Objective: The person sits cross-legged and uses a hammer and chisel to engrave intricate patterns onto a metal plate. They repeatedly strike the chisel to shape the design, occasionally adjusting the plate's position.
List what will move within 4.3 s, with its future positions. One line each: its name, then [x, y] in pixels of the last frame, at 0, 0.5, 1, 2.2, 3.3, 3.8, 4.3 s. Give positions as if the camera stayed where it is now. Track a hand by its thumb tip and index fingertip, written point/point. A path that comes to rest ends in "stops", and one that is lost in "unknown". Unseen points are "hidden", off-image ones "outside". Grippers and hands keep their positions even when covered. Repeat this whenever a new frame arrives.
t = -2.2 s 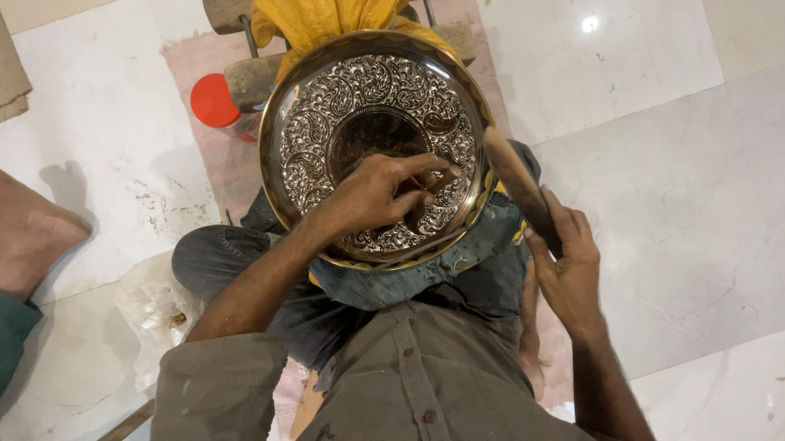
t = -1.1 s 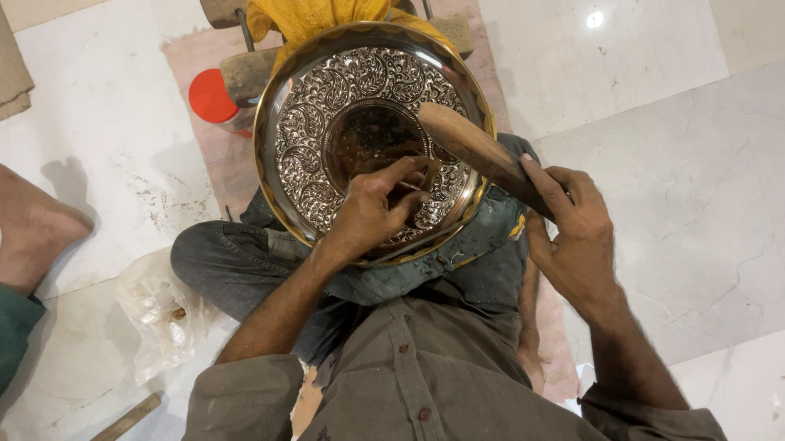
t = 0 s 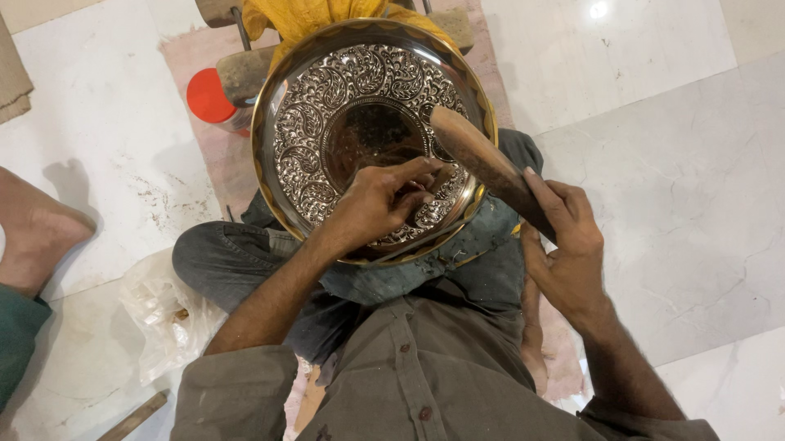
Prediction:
wooden mallet stick: [499, 174] [506, 189] [538, 201] [551, 186] [547, 184] [552, 159] [528, 164]
left hand: [427, 202]/[442, 163] [432, 200]/[458, 169] [431, 200]/[461, 172] [426, 203]/[460, 175] [421, 200]/[460, 169] [431, 198]/[450, 162] [423, 200]/[438, 164]
right hand: [530, 223]/[529, 174] [536, 236]/[537, 189] [542, 245]/[551, 196] [543, 235]/[560, 184] [551, 223]/[552, 170] [548, 213]/[549, 160] [549, 202]/[541, 145]

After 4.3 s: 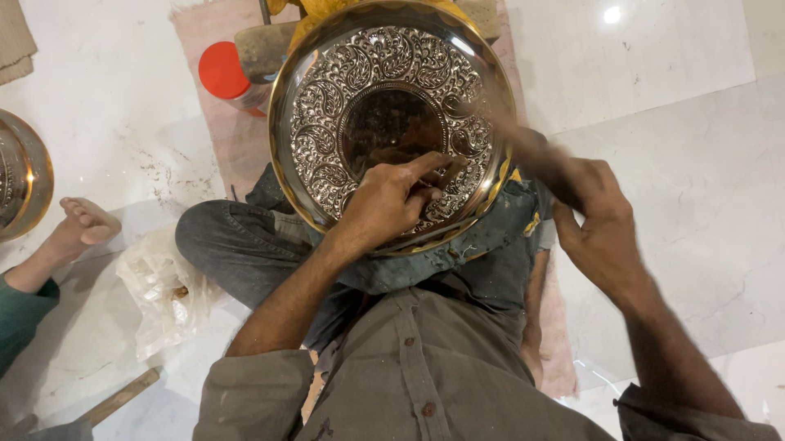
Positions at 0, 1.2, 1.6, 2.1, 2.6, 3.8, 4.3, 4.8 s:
wooden mallet stick: [542, 163] [505, 150] [525, 116] [502, 126] [487, 117] [497, 136] stops
small metal chisel: [449, 173] [432, 176] [433, 170] [426, 173] [423, 179] [412, 185] [416, 186] [408, 179]
left hand: [433, 193]/[452, 157] [432, 194]/[434, 156] [424, 193]/[431, 154] [425, 196]/[423, 159] [422, 202]/[419, 164] [421, 198]/[415, 163] [425, 201]/[409, 170] [417, 194]/[406, 164]
right hand: [560, 203]/[558, 145] [555, 179]/[538, 126] [548, 167]/[527, 118] [551, 156]/[524, 112] [539, 152]/[519, 96] [528, 153]/[490, 124] [527, 159]/[490, 121] [545, 166]/[518, 126]

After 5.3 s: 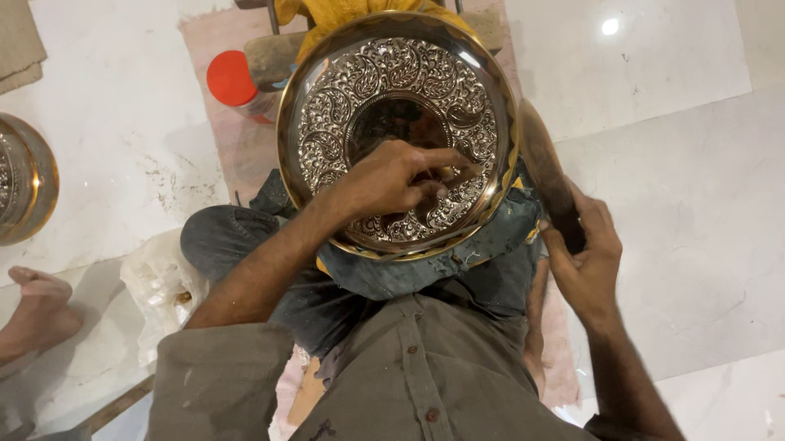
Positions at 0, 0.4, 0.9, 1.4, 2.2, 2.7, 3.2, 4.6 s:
wooden mallet stick: [552, 184] [548, 198] [554, 196] [541, 176] [537, 162] [513, 163] [513, 158] [513, 146]
small metal chisel: [461, 176] [467, 187] [467, 186] [461, 176] [456, 177] [453, 180] [450, 173] [439, 175]
left hand: [436, 194]/[472, 167] [438, 195]/[476, 170] [439, 194]/[476, 172] [442, 193]/[467, 163] [433, 191]/[463, 159] [442, 194]/[462, 162] [439, 188]/[453, 158] [422, 196]/[438, 161]
right hand: [543, 225]/[564, 179] [545, 233]/[565, 190] [545, 232]/[561, 185] [543, 218]/[557, 167] [544, 205]/[551, 155] [536, 202]/[546, 151] [542, 199]/[535, 148] [538, 189]/[525, 137]

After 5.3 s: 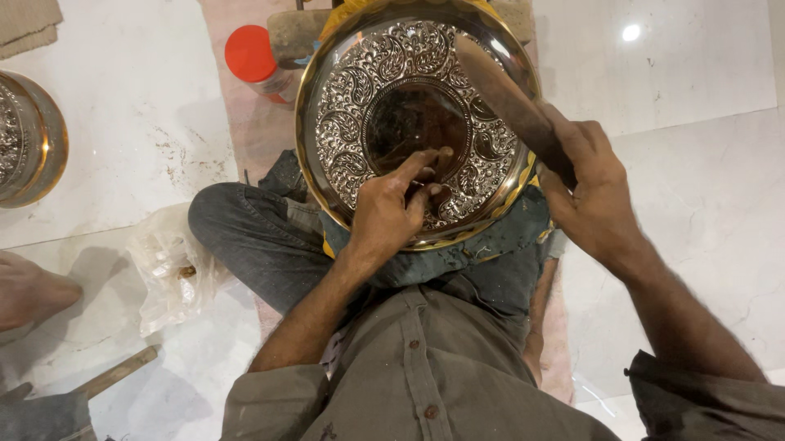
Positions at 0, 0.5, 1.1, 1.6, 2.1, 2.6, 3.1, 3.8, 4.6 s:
wooden mallet stick: [525, 120] [496, 129] [488, 133] [509, 137] [508, 136] [490, 128] [479, 122] [472, 122] [475, 127]
small metal chisel: [440, 167] [437, 172] [436, 170] [426, 172] [426, 173] [425, 177] [419, 173] [416, 177] [417, 185]
left hand: [426, 189]/[433, 150] [425, 193]/[435, 153] [425, 191]/[434, 154] [424, 189]/[423, 153] [423, 195]/[419, 162] [430, 196]/[418, 161] [428, 192]/[411, 159] [426, 195]/[408, 166] [427, 200]/[406, 171]
right hand: [549, 168]/[537, 108] [545, 166]/[526, 107] [533, 167]/[507, 116] [541, 159]/[505, 119] [539, 158]/[502, 117] [539, 157]/[497, 116] [531, 150]/[493, 110] [527, 144]/[482, 102] [524, 149]/[480, 106]

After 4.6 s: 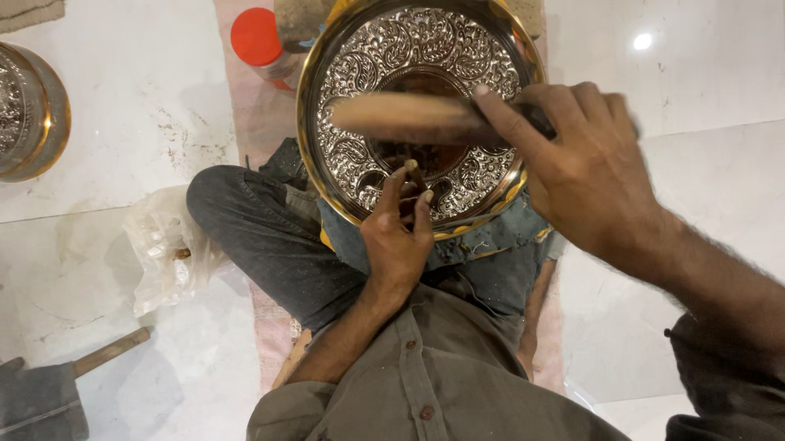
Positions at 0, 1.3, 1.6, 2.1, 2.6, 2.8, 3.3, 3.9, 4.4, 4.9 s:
wooden mallet stick: [478, 120] [486, 134] [508, 126] [498, 125] [484, 126] [495, 127] [517, 143] [574, 239] stops
small metal chisel: [417, 178] [415, 178] [411, 182] [414, 181] [415, 184] [414, 182] [371, 189] [326, 202] [475, 234] [506, 211]
left hand: [427, 193]/[407, 164] [422, 193]/[406, 168] [421, 194]/[402, 167] [422, 196]/[405, 168] [427, 198]/[408, 172] [427, 197]/[406, 173] [385, 193]/[371, 178] [345, 207]/[333, 183] [444, 243]/[446, 217] [357, 116]/[318, 66]
right hand: [527, 146]/[484, 98] [519, 156]/[472, 113] [528, 156]/[475, 116] [524, 147]/[471, 110] [537, 159]/[480, 116] [538, 155]/[484, 114] [567, 166]/[546, 116] [576, 237]/[607, 216] [467, 236]/[463, 220] [480, 203]/[487, 188]

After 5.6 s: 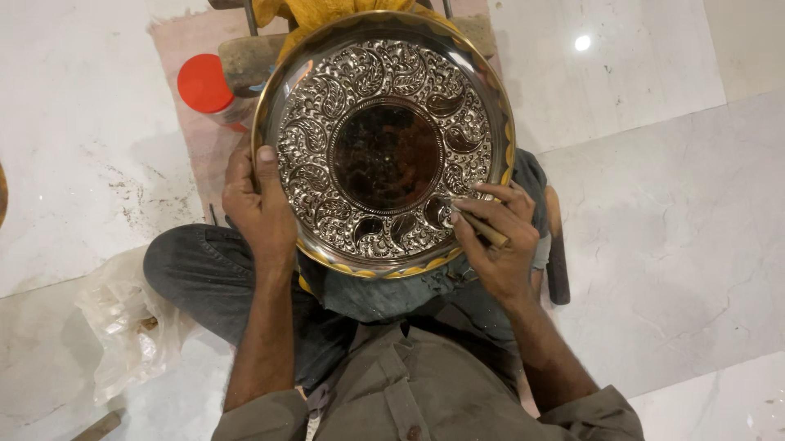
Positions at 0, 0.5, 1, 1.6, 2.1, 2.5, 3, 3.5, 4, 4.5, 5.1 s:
small metal chisel: [477, 225] [476, 231] [475, 234] [474, 236] [474, 240] [477, 241] [478, 242] [481, 243] [486, 241] [485, 228] [485, 234]
left hand: [264, 148]/[268, 130] [267, 172]/[282, 175] [265, 175]/[283, 179] [264, 177]/[283, 181] [264, 177]/[282, 181] [263, 177]/[282, 181] [264, 176]/[283, 179] [266, 175]/[284, 180] [266, 175]/[286, 176] [265, 175]/[283, 174] [263, 179]/[284, 181]
right hand: [456, 215]/[459, 201] [450, 219]/[454, 206] [450, 220]/[454, 208] [450, 224]/[452, 212] [449, 227]/[450, 216] [450, 232]/[449, 221] [450, 234]/[449, 227] [451, 239]/[450, 229] [457, 244]/[454, 233] [459, 218]/[460, 206] [459, 221]/[458, 211]

